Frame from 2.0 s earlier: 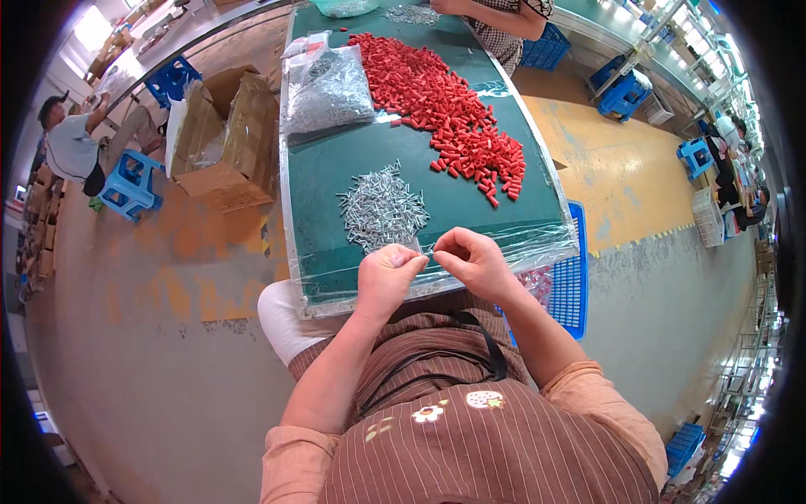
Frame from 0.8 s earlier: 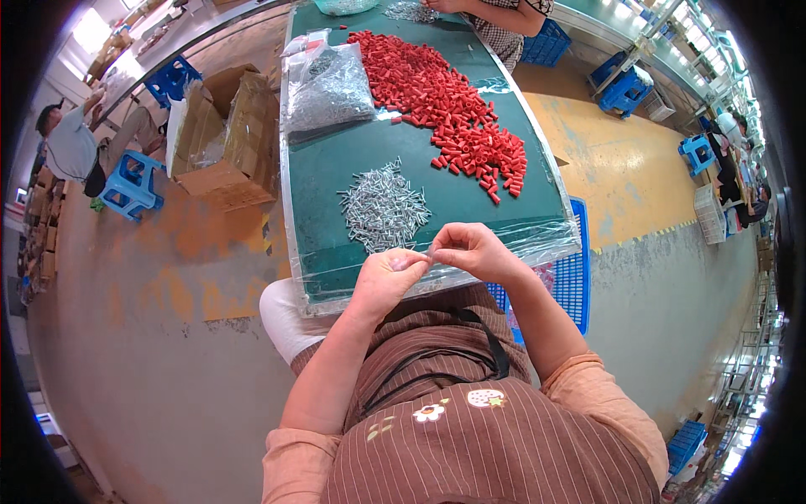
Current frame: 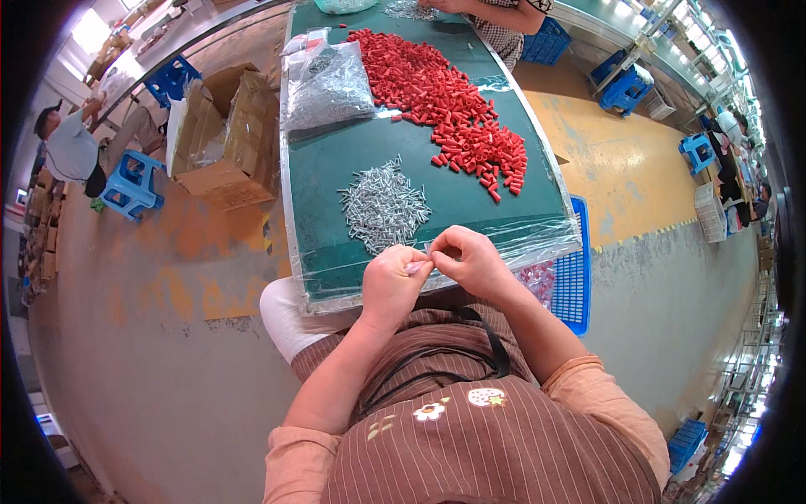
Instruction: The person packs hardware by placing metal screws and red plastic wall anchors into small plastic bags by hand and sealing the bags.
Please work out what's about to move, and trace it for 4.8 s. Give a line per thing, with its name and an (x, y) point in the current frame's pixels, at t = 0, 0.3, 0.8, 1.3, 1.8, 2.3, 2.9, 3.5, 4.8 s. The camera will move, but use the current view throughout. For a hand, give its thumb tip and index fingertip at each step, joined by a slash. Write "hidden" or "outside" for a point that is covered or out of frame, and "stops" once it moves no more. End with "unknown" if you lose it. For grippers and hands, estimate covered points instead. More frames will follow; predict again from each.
small clear zip bag: (428, 253) (427, 256) (427, 249) (432, 248) (416, 240) (374, 263) (386, 258) (394, 256) (414, 236)
stack of small clear zip bags: (414, 267) (414, 268) (414, 264) (407, 252) (380, 261) (355, 271) (356, 269) (369, 260) (392, 236)
few silver metal screws: hidden hidden hidden hidden hidden hidden (402, 209) (417, 209) (403, 229)
left hand: (429, 265)/(423, 263) (427, 267)/(421, 266) (429, 264)/(421, 264) (427, 257)/(422, 262) (409, 249)/(405, 253) (366, 266)/(368, 265) (371, 264)/(373, 265) (382, 257)/(380, 260) (403, 235)/(398, 241)
right hand: (436, 258)/(438, 254) (435, 262)/(435, 258) (435, 258)/(436, 255) (437, 254)/(440, 252) (419, 258)/(426, 255) (410, 224)/(410, 208) (409, 215)/(408, 210) (424, 209)/(421, 204) (426, 234)/(414, 229)

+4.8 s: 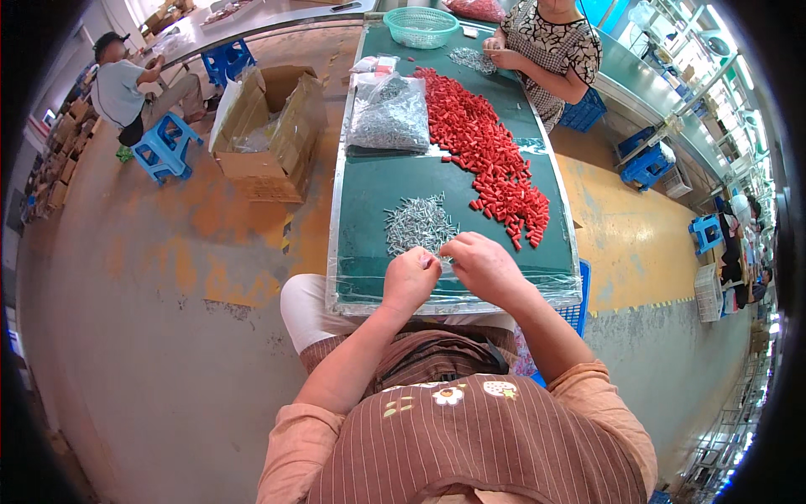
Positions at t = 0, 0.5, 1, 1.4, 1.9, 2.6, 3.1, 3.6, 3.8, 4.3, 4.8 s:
small clear zip bag: (445, 265) (440, 274) (429, 280) (449, 270) (453, 268) (454, 268) (461, 273) (466, 272) (467, 271) (485, 278) hidden
stack of small clear zip bags: (426, 261) (419, 270) (407, 275) (429, 263) (436, 262) (435, 259) (431, 264) (434, 264) (435, 265) (439, 266) (443, 296)
few red plastic wall anchors: hidden (516, 232) (513, 247) (470, 262) (453, 266) (455, 273) (462, 277) (467, 275) (466, 274) (487, 282) hidden
left hand: (436, 262)/(429, 266) (426, 270)/(421, 273) (419, 277)/(415, 280) (440, 267)/(433, 268) (449, 264)/(438, 269) (449, 266)/(447, 272) (456, 269)/(456, 267) (460, 269)/(458, 266) (461, 268)/(461, 266) (461, 272)/(461, 267) (456, 274)/(456, 250)
right hand: (460, 264)/(450, 258) (517, 240)/(515, 236) (516, 251)/(517, 247) (479, 267)/(476, 263) (467, 266)/(464, 257) (464, 276)/(463, 266) (477, 272)/(476, 268) (482, 269)/(482, 259) (478, 271)/(478, 259) (497, 279)/(500, 271) (558, 280)/(558, 273)

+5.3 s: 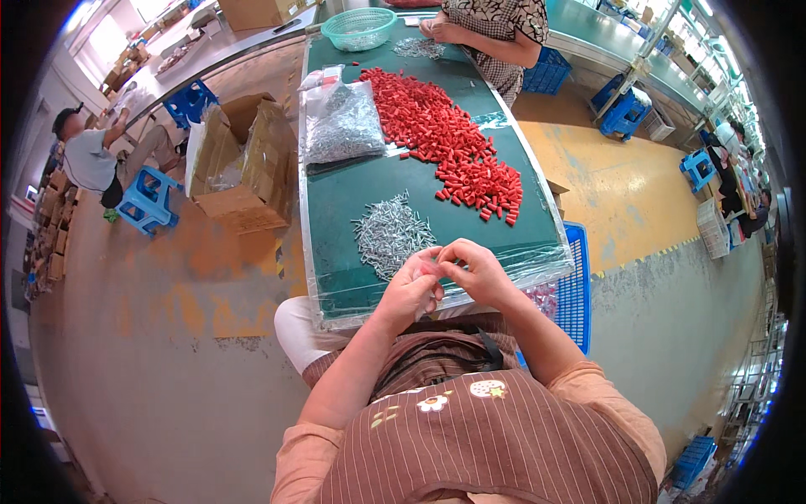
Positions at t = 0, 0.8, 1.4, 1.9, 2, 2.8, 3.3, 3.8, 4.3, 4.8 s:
small clear zip bag: (431, 267) (455, 238) (443, 271) (441, 261) (445, 259) (433, 258) (432, 259) (435, 259) (412, 272) (398, 273)
stack of small clear zip bags: (423, 292) (407, 272) (417, 265) (410, 260) (408, 261) (418, 273) (416, 274) (411, 273) (390, 282) (374, 286)
left hand: (439, 276)/(442, 252) (420, 260)/(428, 258) (435, 271)/(435, 270) (432, 271)/(431, 272) (434, 271)/(431, 271) (437, 270)/(435, 275) (434, 270)/(432, 272) (432, 270)/(431, 271) (404, 278)/(405, 279) (387, 282)/(386, 285)
right hand: (444, 270)/(445, 267) (454, 253)/(455, 254) (454, 273)/(455, 270) (456, 252)/(458, 246) (455, 253)/(458, 248) (444, 267)/(444, 265) (441, 267)/(441, 266) (444, 272)/(445, 270) (429, 272)/(428, 263) (419, 252)/(419, 247)

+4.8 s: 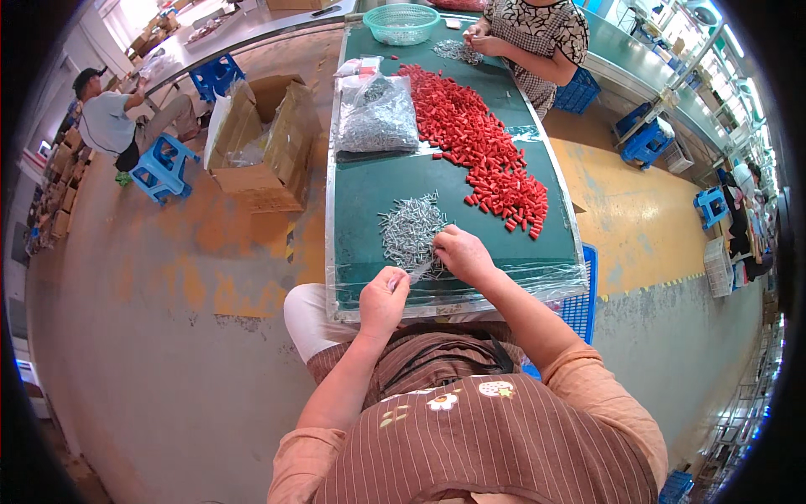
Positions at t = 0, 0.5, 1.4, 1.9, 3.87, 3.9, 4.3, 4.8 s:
small clear zip bag: (419, 272) (427, 277) (429, 278) (435, 273) (452, 272) (452, 272) (450, 273) (435, 269)
stack of small clear zip bags: (393, 282) (402, 280) (405, 279) (411, 271) (431, 266) (431, 267) (429, 268) (408, 266)
few silver metal screws: (435, 244) (449, 243) (454, 246) (451, 247) (446, 262) (446, 262) (444, 264) hidden
left hand: (407, 280)/(405, 283) (416, 278)/(413, 279) (419, 278)/(414, 280) (422, 273)/(415, 275) (441, 271)/(440, 277) (441, 271)/(441, 277) (442, 272)/(440, 277) (426, 270)/(425, 275)
right hand: (441, 253)/(442, 249) (454, 245)/(450, 243) (460, 247)/(456, 243) (457, 249)/(455, 247) (458, 265)/(456, 266) (458, 264)/(457, 266) (456, 261)/(457, 262) (466, 266)/(460, 258)

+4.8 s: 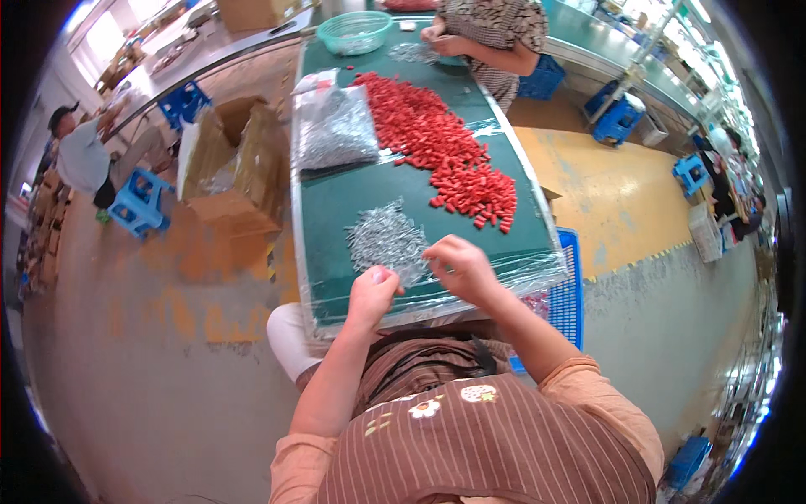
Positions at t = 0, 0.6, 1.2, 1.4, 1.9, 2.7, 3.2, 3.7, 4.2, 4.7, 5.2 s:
small clear zip bag: (407, 276) (419, 280) (425, 274) (431, 275) (429, 280) (432, 282) (431, 279) (436, 278) (438, 277) (446, 288) hidden
stack of small clear zip bags: (379, 276) (390, 280) (401, 272) (408, 269) (408, 268) (408, 267) (410, 276) (401, 276) (401, 276) (415, 283) (391, 288)
few red plastic wall anchors: hidden (492, 221) (474, 242) (434, 268) (425, 272) hidden hidden (439, 282) (438, 281) (449, 290) hidden
left hand: (397, 278)/(397, 283) (406, 280)/(405, 284) (412, 274)/(407, 278) (419, 274)/(415, 280) (427, 274)/(423, 285) (429, 274)/(425, 281) (430, 281)/(431, 281) (426, 276)/(425, 276) (427, 274)/(427, 274) (442, 287)/(442, 286) (401, 285)/(401, 288)
right hand: (436, 269)/(429, 262) (494, 230)/(492, 225) (476, 250)/(475, 244) (447, 271)/(444, 265) (445, 277)/(436, 275) (443, 283)/(437, 280) (435, 278)/(434, 272) (444, 271)/(442, 262) (446, 273)/(446, 262) (452, 288)/(456, 276) (556, 256)/(558, 254)

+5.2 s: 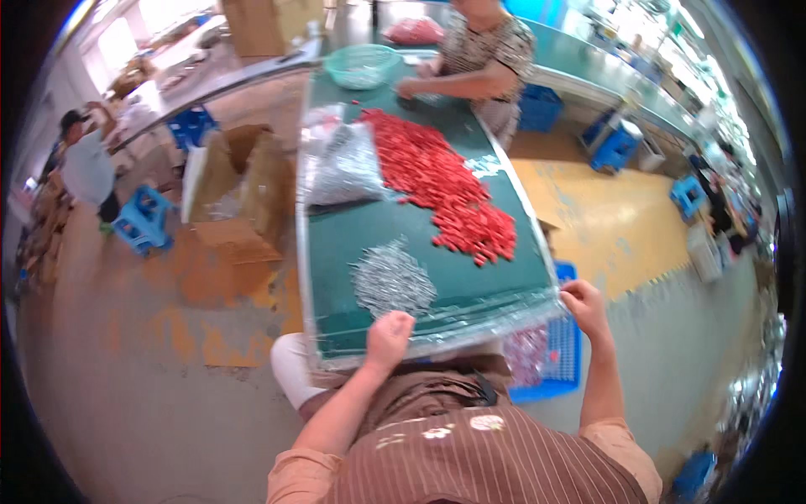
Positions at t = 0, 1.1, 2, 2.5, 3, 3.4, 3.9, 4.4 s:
stack of small clear zip bags: (403, 325) (419, 317) (422, 304) (434, 313) (405, 319) (419, 324) (401, 321) (406, 313)
left hand: (413, 323)/(413, 325) (432, 316)/(425, 316) (441, 299)/(443, 307) (445, 307)/(452, 311) (423, 312)/(429, 319) (431, 319)/(435, 320) (416, 313)/(419, 312) (429, 320)/(427, 316)
right hand: (561, 298)/(563, 296) (500, 232)/(501, 220) (444, 313)/(439, 304) (448, 311)/(449, 310) (439, 317)/(436, 316) (443, 321)/(441, 319) (438, 305)/(440, 308) (437, 319)/(439, 314)

